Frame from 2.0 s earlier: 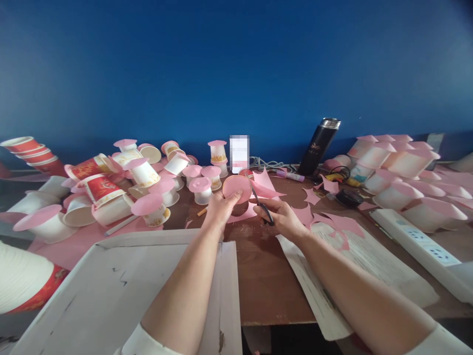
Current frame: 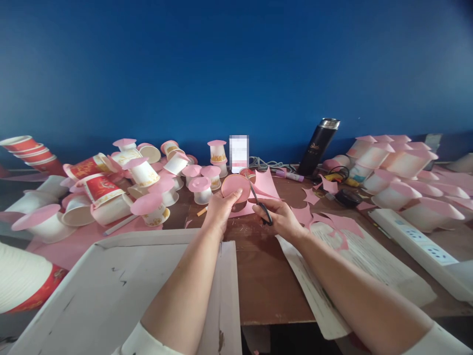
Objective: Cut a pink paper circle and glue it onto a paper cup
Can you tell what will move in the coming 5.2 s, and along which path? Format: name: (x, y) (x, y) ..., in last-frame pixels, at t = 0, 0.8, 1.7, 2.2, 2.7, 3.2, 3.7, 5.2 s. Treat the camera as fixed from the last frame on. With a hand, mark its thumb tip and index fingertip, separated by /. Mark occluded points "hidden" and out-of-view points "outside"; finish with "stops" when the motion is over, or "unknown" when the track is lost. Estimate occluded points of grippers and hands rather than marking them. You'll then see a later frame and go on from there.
pink paper circle: (236, 188) (235, 188) (233, 187) (232, 186) (231, 186) (224, 181) (228, 181) (233, 183)
black-handled scissors: (258, 202) (257, 202) (256, 202) (257, 203) (259, 198) (275, 188) (284, 191) (255, 204)
pink paper sheet with cutout: (265, 185) (264, 185) (263, 185) (264, 186) (265, 184) (261, 186) (278, 189) (278, 189)
left hand: (243, 187)/(239, 189) (241, 188)/(238, 191) (239, 186)/(235, 193) (239, 186)/(235, 192) (238, 185)/(234, 192) (230, 187)/(225, 188) (231, 188)/(226, 189) (239, 188)/(235, 193)
right hand: (253, 205)/(248, 201) (253, 206)/(247, 201) (252, 206)/(247, 203) (251, 206)/(247, 203) (254, 202)/(251, 197) (270, 189)/(264, 189) (270, 197)/(274, 185) (252, 207)/(246, 204)

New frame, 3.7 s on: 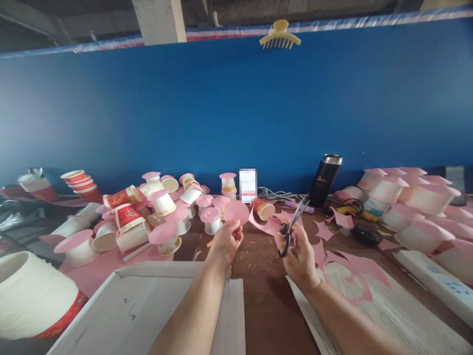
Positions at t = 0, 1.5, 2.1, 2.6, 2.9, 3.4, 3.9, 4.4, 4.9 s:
pink paper circle: (236, 213) (241, 215) (243, 216) stops
black-handled scissors: (290, 227) (263, 238) stops
left hand: (239, 220)/(235, 221) (247, 221)/(243, 225) (249, 222)/(245, 226) stops
right hand: (277, 233)/(281, 220) (260, 242)/(254, 237) stops

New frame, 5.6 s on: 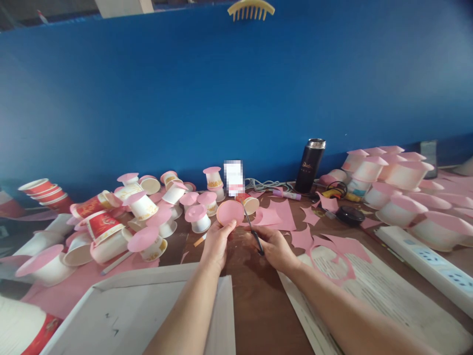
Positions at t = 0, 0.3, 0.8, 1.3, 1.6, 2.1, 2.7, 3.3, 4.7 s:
left hand: (237, 220)/(235, 221) (236, 219)/(234, 223) (235, 218)/(233, 220) (230, 215)/(226, 213) (228, 214)/(225, 218) (230, 216)/(228, 218) (229, 215)/(228, 217) (230, 216)/(230, 219) (231, 216)/(231, 221)

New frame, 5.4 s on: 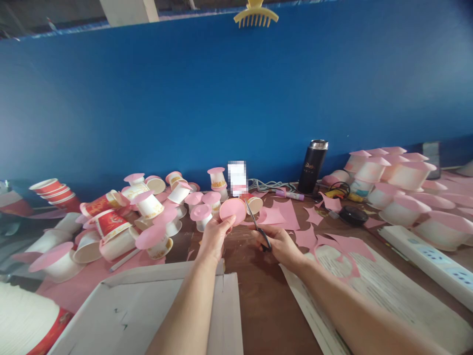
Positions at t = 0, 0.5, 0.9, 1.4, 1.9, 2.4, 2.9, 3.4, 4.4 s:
pink paper circle: (233, 211) (233, 211) (232, 211) (229, 211) (231, 214) (228, 214) (230, 216) (230, 221) (225, 230)
black-handled scissors: (256, 227) (257, 228) (257, 228) (255, 229) (255, 229) (254, 231) (254, 232) (254, 232) (251, 238)
left hand: (236, 216)/(234, 213) (233, 214)/(232, 214) (233, 213)/(231, 213) (232, 213)/(229, 212) (230, 215)/(227, 222) (230, 212)/(228, 210) (232, 214)/(230, 209) (234, 221)/(234, 217) (231, 230)/(234, 222)
right hand: (253, 231)/(248, 229) (252, 231)/(249, 231) (253, 232)/(249, 231) (252, 233)/(247, 230) (252, 234)/(247, 231) (250, 236)/(246, 234) (250, 236)/(247, 235) (254, 237)/(248, 240) (251, 243)/(243, 245)

